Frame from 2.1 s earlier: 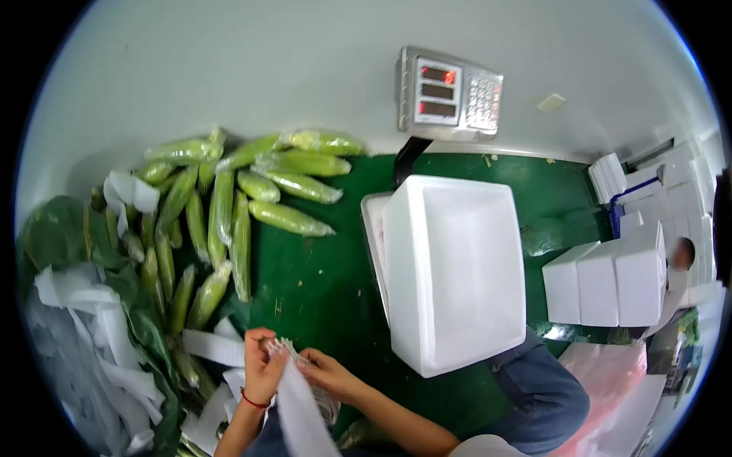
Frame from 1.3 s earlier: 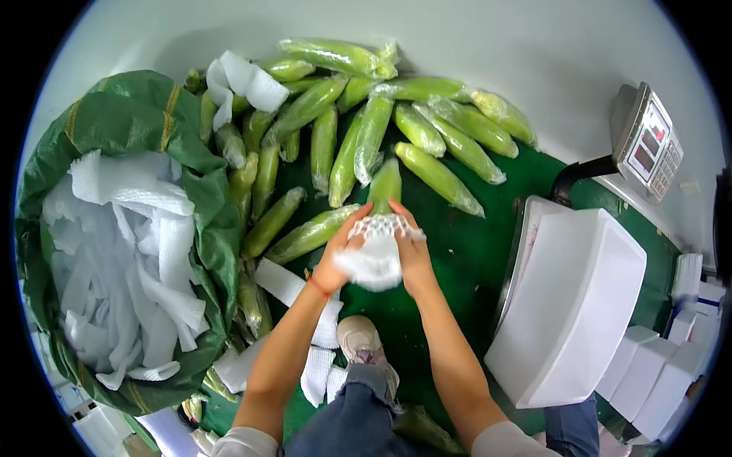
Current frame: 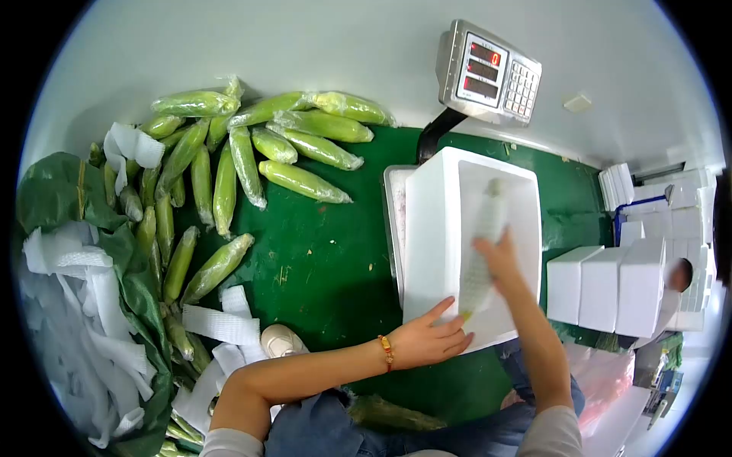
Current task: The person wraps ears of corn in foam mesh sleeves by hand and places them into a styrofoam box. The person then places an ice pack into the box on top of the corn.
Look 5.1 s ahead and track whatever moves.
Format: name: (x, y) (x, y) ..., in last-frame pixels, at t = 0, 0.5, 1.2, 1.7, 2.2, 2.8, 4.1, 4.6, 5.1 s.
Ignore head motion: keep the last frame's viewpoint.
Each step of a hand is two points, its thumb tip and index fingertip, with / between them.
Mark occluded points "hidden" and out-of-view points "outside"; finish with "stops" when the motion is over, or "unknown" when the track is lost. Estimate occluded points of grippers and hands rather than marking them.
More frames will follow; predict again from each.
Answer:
white styrofoam box: (472, 249) (454, 241) stops
plastic-wrapped ear of corn: (217, 268) (217, 268) (217, 268) (205, 286) (201, 290) (276, 334) (475, 247) stops
plastic-wrapped ear of corn: (225, 192) (225, 192) (225, 192) (225, 192) (225, 192) (225, 192) (225, 192) (222, 179) (246, 243)
white foam mesh sleeve: (221, 324) (206, 323) (311, 326) (231, 313) (212, 320) (275, 328) (475, 246) stops
white foam mesh sleeve: (236, 303) (236, 303) (236, 303) (236, 303) (236, 303) (236, 303) (311, 326) (233, 203) (268, 291)
left hand: (449, 351)/(467, 338) (254, 298)/(234, 280) (266, 309)/(274, 299) (223, 299)/(203, 281) (198, 302)/(192, 287) (244, 296)/(254, 282) (267, 292)/(270, 295) (223, 202)/(221, 184) (239, 270)/(246, 251)
right hand: (477, 242)/(496, 224) (445, 254)/(444, 231) (280, 268)/(270, 277) (241, 272)/(239, 270) (225, 285)/(218, 282) (266, 287)/(263, 282) (284, 297)/(286, 296) (231, 204)/(237, 192) (267, 259)/(263, 249)

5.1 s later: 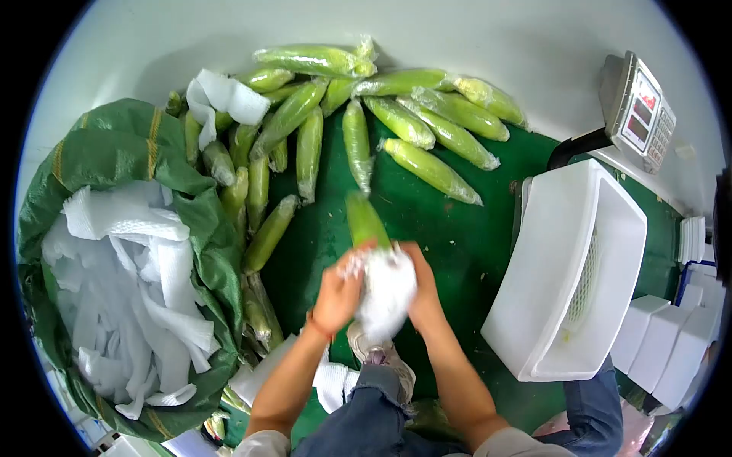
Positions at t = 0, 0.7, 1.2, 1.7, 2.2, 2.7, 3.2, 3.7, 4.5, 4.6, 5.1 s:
white styrofoam box: (565, 274) (565, 274) (565, 274) (572, 275) (570, 278) (572, 277) (573, 273) (568, 264) (562, 243) stops
plastic-wrapped ear of corn: (583, 280) (583, 280) (583, 280) (583, 280) (583, 280) (584, 292) (589, 232) stops
plastic-wrapped ear of corn: (368, 234) (392, 320) (552, 380) (562, 280) (556, 290) (558, 283) (572, 288) (573, 281) (574, 266) stops
plastic-wrapped ear of corn: (270, 233) (270, 233) (270, 233) (270, 233) (270, 233) (270, 233) (270, 233) (270, 233) (272, 231) (277, 231) (368, 244)
white foam mesh sleeve: (583, 278) (583, 278) (583, 278) (583, 278) (583, 278) (583, 294) (589, 232) stops
white foam mesh sleeve: (383, 291) (391, 313) (546, 386) (560, 279) (553, 294) (558, 283) (571, 291) (572, 283) (574, 266) stops
left hand: (358, 266)/(369, 245) (374, 277)/(390, 282) (533, 387)/(556, 320) (534, 382)/(558, 367) (534, 380)/(548, 368) (539, 379)/(551, 367) (541, 380)/(552, 368) (536, 395)/(563, 372) (284, 249)/(266, 225) (290, 241)/(274, 220) (351, 256)/(332, 235)
right hand: (396, 260)/(391, 246) (407, 281)/(404, 278) (586, 393)/(556, 351) (559, 275)/(589, 253) (568, 240)/(573, 231) (586, 237)/(590, 224) (576, 220)/(575, 209) (578, 235)/(571, 222) (545, 344)/(549, 318) (508, 370)/(509, 353) (405, 335)/(402, 320)

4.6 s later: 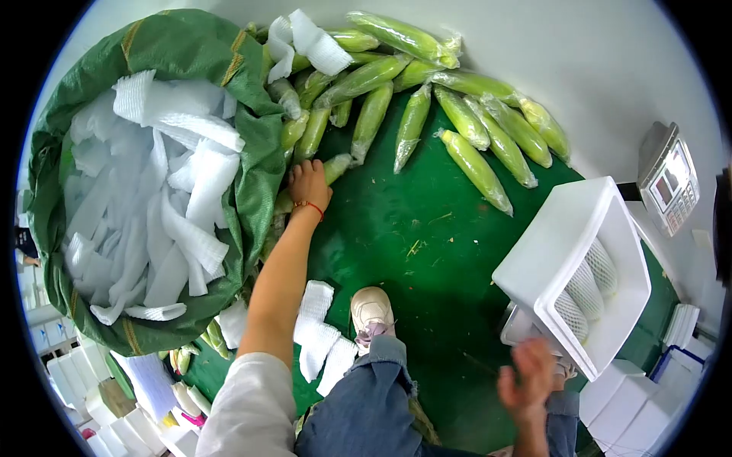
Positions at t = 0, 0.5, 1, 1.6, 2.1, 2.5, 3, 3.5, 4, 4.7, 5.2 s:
plastic-wrapped ear of corn: (318, 181) (404, 217) (420, 229) (407, 265) (407, 278) (403, 310) (398, 295) (403, 306) (411, 296) (411, 291) (407, 269)
white foam mesh sleeve: (313, 311) (318, 306) (323, 301) (323, 274) stops
left hand: (329, 193)/(320, 169) (386, 223)/(374, 198) (328, 270)/(327, 257) (385, 268)/(381, 255) (343, 257)/(342, 243) (386, 263)/(389, 243) (384, 250)/(395, 248) (385, 240)/(394, 240) (396, 283)/(406, 272) (415, 247)/(418, 229) (378, 272)/(374, 234)
right hand: (506, 366)/(515, 345) (415, 311)/(416, 296) (411, 286)/(411, 274) (405, 280)/(404, 249) (402, 295)/(420, 265) (418, 308)/(398, 300) (390, 328)/(407, 285) (404, 345)/(400, 311) (400, 331)/(411, 298) (397, 322)/(408, 291) (401, 289)/(415, 267)

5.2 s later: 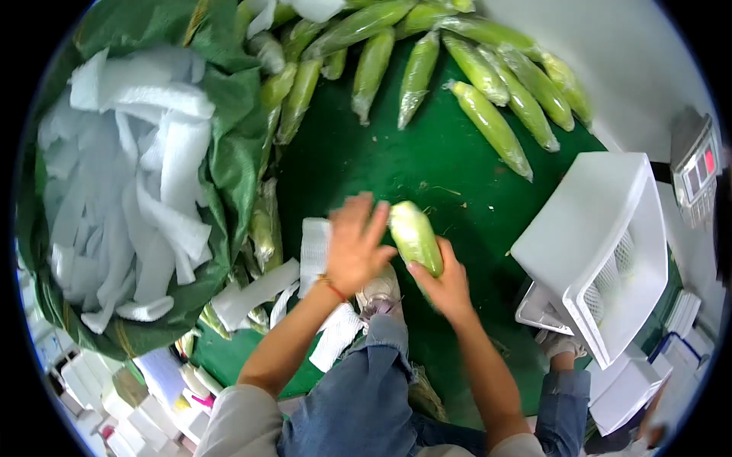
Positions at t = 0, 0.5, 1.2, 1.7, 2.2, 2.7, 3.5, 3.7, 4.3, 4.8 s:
plastic-wrapped ear of corn: (416, 242) (408, 189) (402, 180) (392, 250) (442, 317) (437, 276) (335, 198) stops
plastic-wrapped ear of corn: (491, 128) (491, 128) (491, 128) (491, 128) (491, 128) (491, 128) (429, 169) (401, 191) (401, 191) (395, 174)
white foam mesh sleeve: (315, 254) (283, 251) (383, 224) (393, 244) (444, 314) (437, 276) (335, 198) stops
white foam mesh sleeve: (184, 157) (184, 157) (184, 157) (184, 157) (184, 157) (184, 157) (129, 132) (113, 194) (455, 303) (429, 233)
left hand: (383, 246)/(378, 203) (345, 213)/(339, 206) (371, 216)/(374, 189) (384, 226)/(390, 216) (457, 262)/(456, 217) (467, 281)/(454, 231) (182, 150)/(167, 117) (153, 189)/(126, 174) (463, 278)/(451, 271) (391, 219)/(398, 185)
right hand: (410, 266)/(426, 240) (406, 219)/(395, 187) (400, 230)/(408, 201) (425, 228)/(415, 228) (499, 299)/(490, 261) (479, 298)/(488, 260) (429, 210)/(455, 186) (442, 234)/(454, 207) (465, 250)/(456, 226) (422, 235)/(434, 205)

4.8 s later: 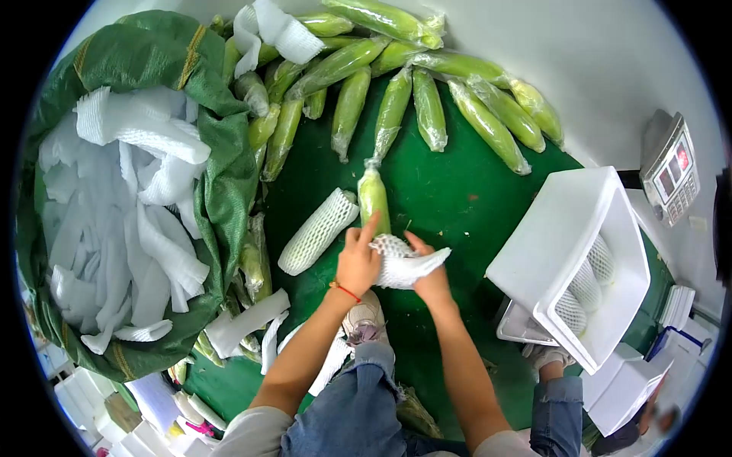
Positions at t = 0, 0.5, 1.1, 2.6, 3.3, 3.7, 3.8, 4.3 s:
white styrofoam box: (570, 263) (570, 263) (570, 263) (602, 276) (592, 274) (584, 259) stops
plastic-wrapped ear of corn: (374, 208) (381, 296) (402, 301) (651, 282) (584, 250) (606, 233) stops
plastic-wrapped ear of corn: (492, 129) (492, 129) (492, 129) (492, 129) (492, 129) (492, 129) (492, 129) (474, 109)
white foam mesh sleeve: (406, 263) (391, 318) (400, 296) (653, 283) (585, 250) (606, 233) stops
left hand: (371, 251)/(376, 219) (367, 289)/(376, 280) (381, 267)/(386, 264) (538, 344)/(571, 324) (541, 328)/(561, 322) (545, 315)/(569, 296) (534, 285)/(557, 250) (424, 143)/(429, 130)
right hand: (401, 264)/(411, 235) (397, 293)/(392, 274) (406, 274)/(402, 275) (645, 285)/(644, 265) (571, 248)/(570, 227) (576, 316)/(597, 284) (562, 351)/(581, 325) (501, 78)/(502, 79)

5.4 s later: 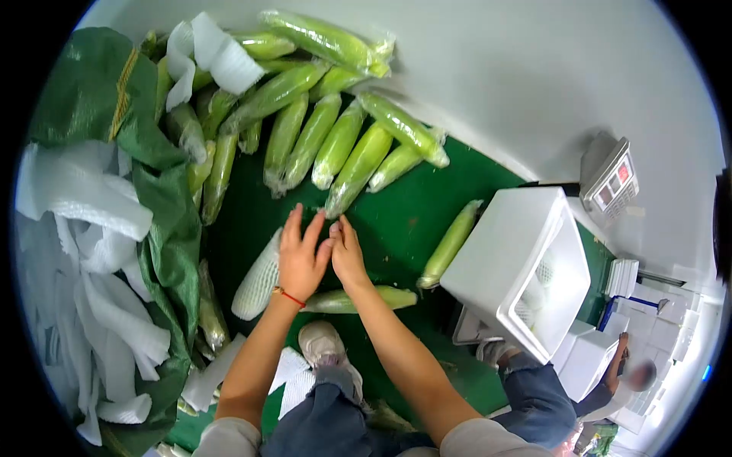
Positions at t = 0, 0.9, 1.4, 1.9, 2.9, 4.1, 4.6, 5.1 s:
plastic-wrapped ear of corn: (451, 243) (468, 233) (438, 263) (425, 360) (410, 372) (385, 356) (356, 294) (363, 310)
white foam mesh sleeve: hidden hidden hidden hidden (286, 385) (286, 385) (277, 374) (400, 390)
left hand: (329, 242)/(321, 213) (439, 242)/(471, 222) (414, 278)/(416, 258) (381, 384)/(378, 356) (424, 358)/(427, 340) (372, 364)/(379, 333) (274, 354)/(276, 341) (363, 330)/(359, 327)
right hand: (335, 228)/(342, 215) (407, 312)/(408, 301) (403, 305)/(394, 301) (400, 379)/(400, 343) (395, 393)/(407, 364) (400, 380)/(371, 370) (373, 313)/(387, 284) (381, 337)/(376, 337)

